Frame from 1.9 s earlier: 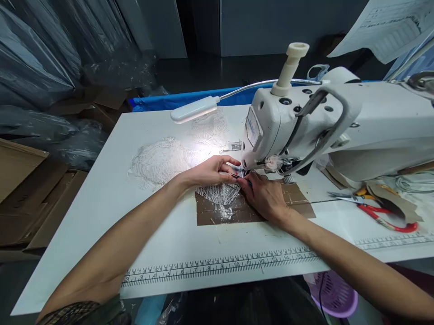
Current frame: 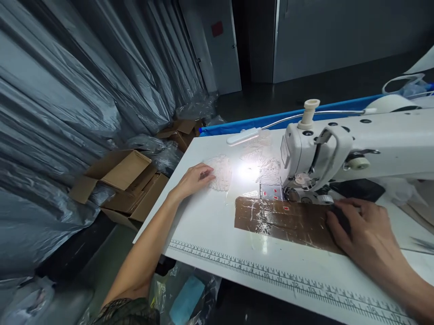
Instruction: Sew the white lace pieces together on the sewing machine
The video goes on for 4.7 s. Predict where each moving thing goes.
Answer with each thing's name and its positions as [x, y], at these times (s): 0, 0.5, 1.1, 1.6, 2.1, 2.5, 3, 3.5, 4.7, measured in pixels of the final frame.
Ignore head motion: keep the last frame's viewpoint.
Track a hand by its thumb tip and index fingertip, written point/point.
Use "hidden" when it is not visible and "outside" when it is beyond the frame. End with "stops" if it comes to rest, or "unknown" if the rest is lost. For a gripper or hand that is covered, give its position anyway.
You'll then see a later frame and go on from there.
white lace piece: [217, 173] [226, 181] [251, 221] [253, 222] [267, 228] [266, 228] [273, 233] [281, 231] [278, 212]
white lace piece: hidden hidden hidden [216, 174] [226, 233] stops
left hand: [215, 178]/[214, 175] [226, 187]/[228, 190] [237, 196]/[235, 192] [213, 177]/[211, 180] [223, 186]/[219, 172] [232, 175]/[229, 163] [248, 189]/[249, 177] [279, 220]/[276, 219] [287, 223]/[287, 207]
right hand: [329, 216]/[331, 204] [328, 216]/[328, 206] [319, 226]/[314, 216] [284, 282]/[264, 250] [286, 270]/[288, 271] [287, 269]/[284, 263] [306, 244]/[303, 249] [299, 234]/[292, 230] [292, 207]/[296, 210]

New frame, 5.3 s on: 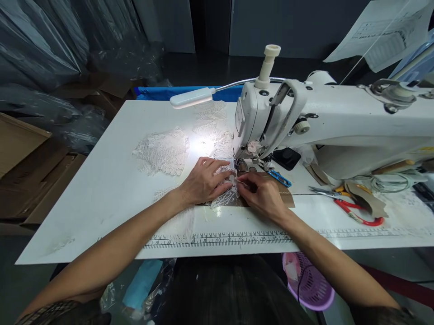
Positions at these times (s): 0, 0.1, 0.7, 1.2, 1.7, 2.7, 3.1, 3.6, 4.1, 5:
white lace piece: [225, 189] [225, 190] [226, 185] [227, 184] [227, 187] [224, 180] [223, 177] [223, 177] [223, 177] [223, 168]
left hand: [231, 187]/[233, 176] [231, 185]/[235, 179] [232, 187]/[232, 189] [232, 188]/[236, 189] [233, 188]/[235, 188] [231, 186]/[235, 177] [231, 180]/[235, 173] [231, 181]/[237, 173] [232, 181]/[235, 173] [233, 174]/[235, 167]
right hand: [241, 186]/[238, 183] [239, 188]/[234, 186] [247, 178]/[239, 174] [244, 185]/[234, 176] [247, 194]/[235, 190] [244, 194]/[234, 188] [244, 189]/[233, 183] [244, 188]/[233, 182] [242, 189]/[233, 182] [244, 184]/[235, 174]

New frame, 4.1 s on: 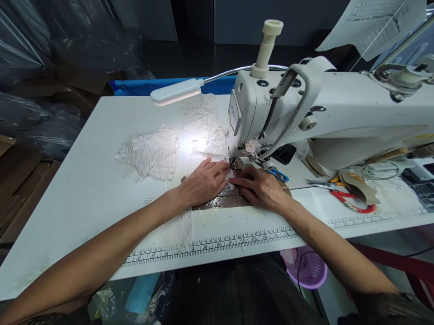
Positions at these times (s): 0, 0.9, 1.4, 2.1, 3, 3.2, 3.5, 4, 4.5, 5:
white lace piece: [219, 177] [219, 168] [220, 170] [222, 170] [218, 161] [216, 161] [216, 160] [215, 161] [216, 162] [219, 170]
blue thread snips: [277, 174] [277, 174] [277, 174] hidden hidden [250, 164] [242, 163] [236, 165] [237, 164] [256, 164]
left hand: [229, 182]/[232, 172] [230, 174]/[231, 166] [228, 170]/[229, 169] [232, 173]/[232, 173] [234, 171]/[230, 160] [231, 169]/[228, 159] [229, 169]/[228, 160] [227, 169]/[229, 160] [230, 169]/[228, 160] [226, 167]/[227, 165]
right hand: [241, 188]/[230, 181] [242, 183]/[232, 173] [254, 173]/[251, 175] [262, 167]/[256, 163] [251, 185]/[252, 181] [245, 171]/[248, 172] [241, 170]/[246, 171] [234, 169]/[240, 167] [234, 167]/[240, 168] [261, 172]/[261, 167]

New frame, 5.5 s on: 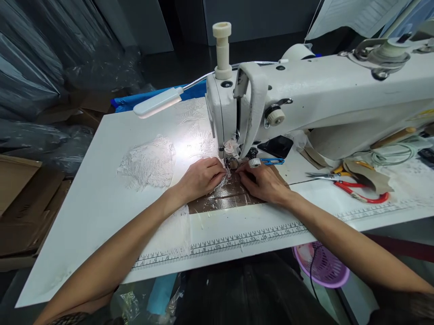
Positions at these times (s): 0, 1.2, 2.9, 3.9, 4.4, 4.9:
white lace piece: [213, 174] [213, 172] [205, 156] [199, 146] stops
left hand: [225, 175]/[226, 176] [225, 183]/[226, 182] [224, 179]/[223, 167] [161, 208]/[155, 212] [161, 211]/[157, 216] [183, 219]/[183, 223]
right hand: [242, 175]/[236, 175] [242, 180]/[229, 174] [255, 175]/[251, 170] unknown

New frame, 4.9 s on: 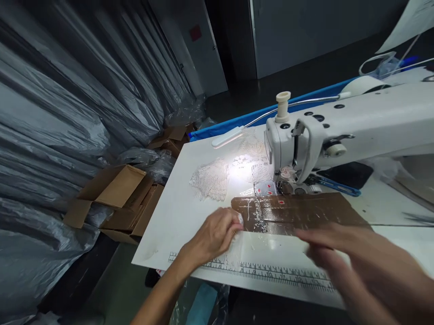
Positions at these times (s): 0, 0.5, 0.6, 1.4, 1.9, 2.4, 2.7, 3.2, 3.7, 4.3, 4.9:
white lace piece: [230, 238] [273, 251] [265, 236] [275, 221] [272, 219] [269, 224] [264, 220] [263, 203] stops
left hand: [240, 227]/[239, 231] [256, 224]/[257, 214] [249, 213]/[249, 204] [285, 212]/[285, 214] [280, 211]/[287, 210] [277, 213]/[282, 213] [268, 199]/[268, 204] [272, 201]/[268, 194] [277, 219]/[278, 219] [273, 215]/[277, 215] [276, 218]/[279, 218]
right hand: [316, 268]/[304, 238] [289, 264]/[280, 259] [286, 238]/[277, 229] [298, 199]/[295, 202] [297, 203]/[285, 199] [279, 218]/[278, 222] [272, 217]/[280, 225] [298, 201]/[301, 206] [287, 203]/[274, 193] [292, 209]/[279, 200] [297, 220]/[279, 214]

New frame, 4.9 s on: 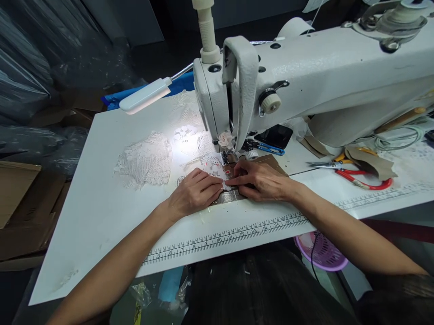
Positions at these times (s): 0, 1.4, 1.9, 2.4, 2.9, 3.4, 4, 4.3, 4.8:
right hand: [239, 189]/[225, 187] [238, 188]/[226, 186] [238, 188]/[225, 185] [235, 184]/[225, 180] [235, 183]/[225, 178] stops

